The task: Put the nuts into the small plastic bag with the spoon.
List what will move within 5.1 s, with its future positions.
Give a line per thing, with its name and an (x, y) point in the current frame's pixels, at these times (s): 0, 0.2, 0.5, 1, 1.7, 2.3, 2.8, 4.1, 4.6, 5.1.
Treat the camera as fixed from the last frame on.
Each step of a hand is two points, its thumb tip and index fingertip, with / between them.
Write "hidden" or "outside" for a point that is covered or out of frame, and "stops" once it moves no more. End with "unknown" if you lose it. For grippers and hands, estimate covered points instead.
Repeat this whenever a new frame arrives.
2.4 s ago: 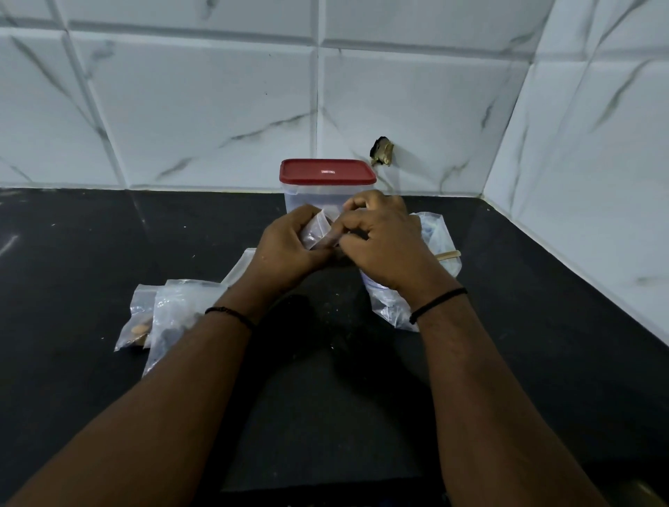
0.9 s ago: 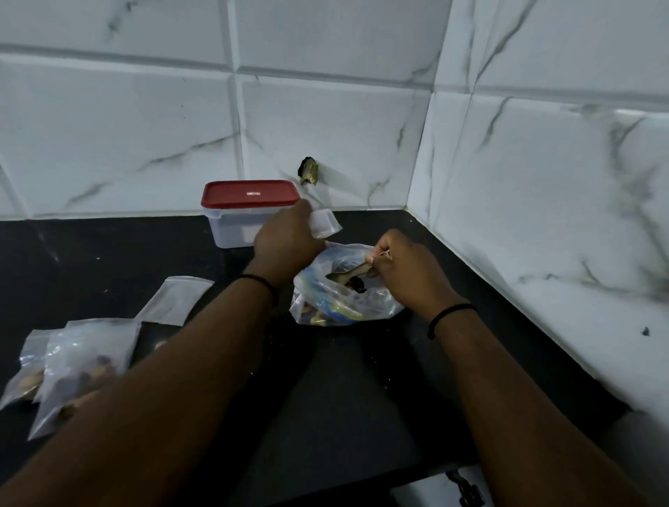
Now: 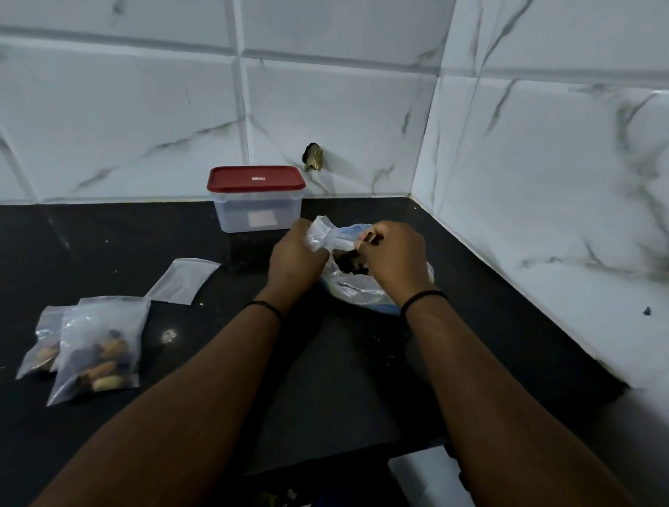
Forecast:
small clear zip bag: (318, 234) (314, 235) (313, 238) (310, 234) (308, 236) (300, 230) (312, 237) (302, 234) (297, 232) (301, 227)
wooden spoon: (366, 241) (365, 236) (356, 245) (359, 248) (362, 213) (312, 186) (369, 240) (350, 254) (372, 232) (342, 186)
large blue and clear plastic bag of nuts: (367, 272) (362, 270) (360, 275) (358, 276) (359, 272) (359, 272) (361, 275) (353, 277) (362, 275) (362, 275)
left hand: (326, 249)/(317, 228) (321, 251)/(313, 231) (319, 255)/(310, 230) (319, 252)/(312, 233) (332, 250)/(312, 236) (323, 236)/(309, 217) (325, 255)/(310, 233) (310, 249)/(302, 227) (322, 245)/(302, 227) (323, 235)/(300, 212)
right hand: (360, 241)/(362, 246) (373, 218)/(375, 230) (362, 229)/(360, 248) (370, 234)/(362, 253) (389, 208)/(377, 213) (318, 161)/(325, 170) (382, 215)/(381, 229) (361, 244)/(353, 255) (397, 224)/(385, 231) (371, 166)/(364, 176)

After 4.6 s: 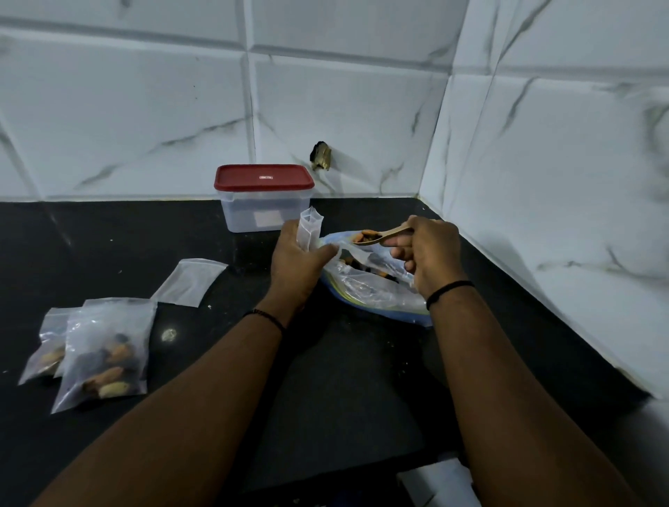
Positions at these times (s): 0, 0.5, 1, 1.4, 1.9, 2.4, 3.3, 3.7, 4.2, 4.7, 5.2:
small clear zip bag: (308, 231) (314, 226) (308, 224) (321, 236) (318, 236) (316, 233) (316, 237) (312, 237) (310, 233) (309, 231) (306, 228)
wooden spoon: (389, 232) (359, 183) (315, 179) (389, 243) (372, 251) (378, 209) (372, 258) (372, 256) (375, 210) (324, 177) (368, 199)
left hand: (335, 245)/(314, 226) (337, 235)/(313, 210) (333, 228)/(308, 210) (340, 251)/(320, 231) (335, 250)/(319, 227) (337, 249)/(317, 229) (330, 251)/(310, 235) (324, 250)/(306, 228) (333, 246)/(309, 230) (331, 237)/(305, 220) (327, 236)/(302, 220)
right hand: (413, 224)/(401, 231) (389, 164)/(381, 173) (314, 155)/(323, 164) (402, 221)/(400, 237) (384, 238)/(381, 249) (405, 196)/(395, 202) (379, 246)/(377, 262) (385, 245)/(379, 254) (400, 202)/(392, 206) (333, 148)/(340, 166) (385, 174)/(388, 183)

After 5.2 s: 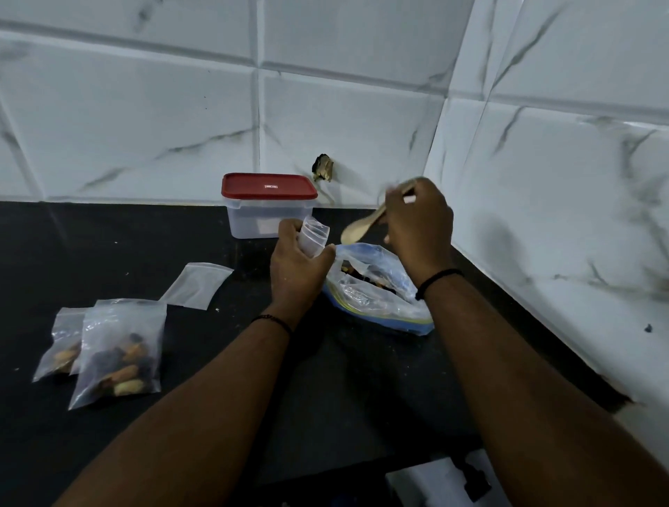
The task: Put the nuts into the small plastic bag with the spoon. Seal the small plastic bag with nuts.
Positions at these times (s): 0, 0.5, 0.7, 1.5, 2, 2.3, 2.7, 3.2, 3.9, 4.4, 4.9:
small clear zip bag: (313, 237) (315, 237) (316, 237) (260, 251) (264, 269) (261, 259) (279, 253) (265, 242) (203, 294) (123, 312) (87, 323)
wooden spoon: (377, 213) (381, 267) (390, 273) stops
left hand: (333, 246)/(309, 229) (349, 248)/(313, 227) (346, 227)/(318, 222) (245, 236)/(252, 238) (258, 244)/(263, 245) (244, 239)/(251, 243) (261, 248)/(263, 253) (239, 234)/(243, 237) (115, 267)/(98, 281) (56, 312)/(67, 306) (147, 269)/(145, 274)
right hand: (390, 190)/(393, 198) (387, 250)/(403, 247) (398, 233)/(410, 234) (269, 236)/(269, 239) (264, 250)/(268, 248) (273, 247)/(275, 245) (291, 234)/(292, 230) (276, 243)/(278, 244) (196, 296)/(200, 296) (105, 327)/(114, 320) (220, 277)/(214, 289)

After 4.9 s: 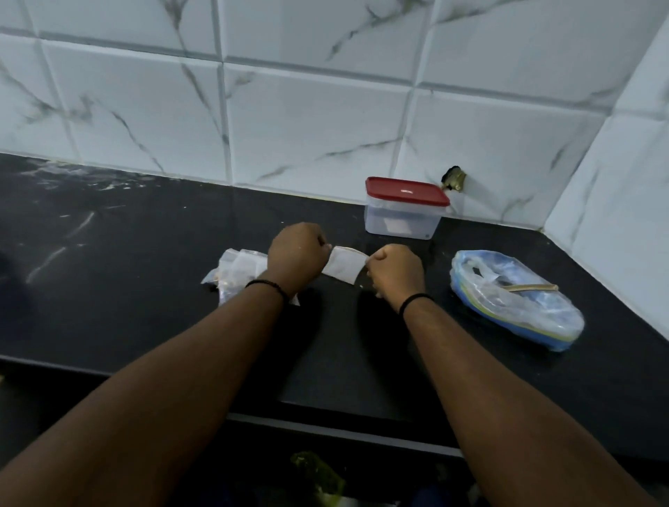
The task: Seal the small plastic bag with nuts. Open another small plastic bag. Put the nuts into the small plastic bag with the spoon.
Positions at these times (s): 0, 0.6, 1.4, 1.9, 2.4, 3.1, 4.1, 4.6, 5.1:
small clear zip bag: (344, 263) (356, 263) (435, 257) (457, 253) (454, 247) (478, 255) (473, 261) (473, 261) (465, 256)
wooden spoon: (526, 287) (526, 287) (526, 287) (526, 287) (526, 287) (518, 286) (485, 261) (469, 261) (502, 283)
large blue and clear plastic bag of nuts: (515, 298) (515, 298) (515, 298) (515, 298) (515, 298) (515, 298) (503, 306) (503, 308) (497, 301)
left hand: (325, 244)/(321, 248) (342, 260)/(340, 262) (418, 257)/(420, 265) (436, 243)/(428, 247) (452, 262)/(448, 225) (495, 266)/(465, 249) (479, 278)/(457, 252) (482, 271)/(459, 253) (470, 275)/(450, 251)
right hand: (372, 260)/(366, 269) (368, 260)/(370, 262) (421, 262)/(431, 258) (458, 253)/(463, 257) (454, 253)/(465, 255) (544, 288)/(537, 282) (509, 261)/(502, 267) (488, 252)/(485, 248) (524, 246)/(520, 262)

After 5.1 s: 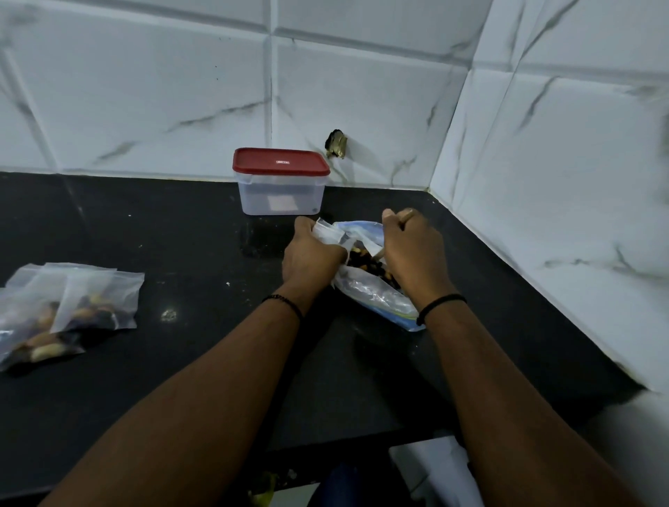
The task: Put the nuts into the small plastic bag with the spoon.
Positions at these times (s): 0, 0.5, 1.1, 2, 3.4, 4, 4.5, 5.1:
small clear zip bag: (328, 233) (321, 228) (323, 231) (325, 220) (317, 226) stops
wooden spoon: (380, 253) (387, 240) (381, 253) (373, 190) (380, 237) (364, 246) (371, 246) (393, 228)
large blue and clear plastic bag of nuts: (374, 275) (369, 265) (372, 268) (377, 268) (368, 264) stops
left hand: (345, 251)/(322, 227) (333, 250)/(320, 218) (334, 251)/(324, 221) (348, 235)/(330, 206) (327, 242)/(322, 218) (325, 246)/(318, 218) (327, 247)/(319, 219) (341, 239)/(320, 213)
right hand: (389, 212)/(389, 230) (394, 228)/(392, 246) (393, 248)/(387, 255) (392, 175)/(384, 186) (385, 227)/(383, 233) (378, 238)/(371, 244) (390, 243)/(381, 245) (410, 225)/(401, 230)

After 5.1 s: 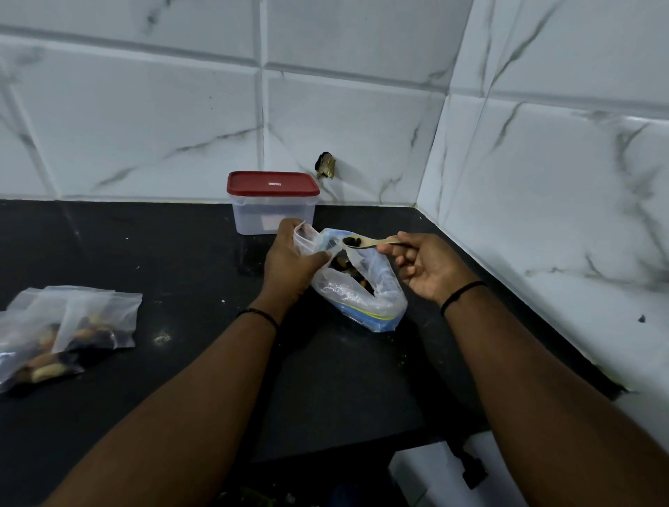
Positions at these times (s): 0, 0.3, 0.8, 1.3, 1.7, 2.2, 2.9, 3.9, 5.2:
small clear zip bag: (306, 238) (312, 238) (314, 248) (311, 251) (311, 248) (306, 242) (303, 231) (303, 254) (315, 236)
wooden spoon: (378, 241) (341, 219) (376, 261) (357, 269) (361, 272) (377, 257) (316, 201) (366, 267) (348, 216)
left hand: (330, 253)/(310, 229) (338, 249)/(318, 227) (332, 267)/(310, 236) (325, 273)/(313, 244) (327, 269)/(316, 240) (323, 258)/(306, 232) (328, 239)/(308, 219) (316, 270)/(304, 251) (338, 253)/(314, 226)
right hand: (396, 239)/(387, 244) (359, 204)/(354, 209) (392, 244)/(385, 255) (374, 265)/(365, 269) (376, 271)/(368, 275) (396, 252)/(389, 255) (312, 189)/(314, 198) (386, 258)/(375, 261) (367, 202)/(359, 212)

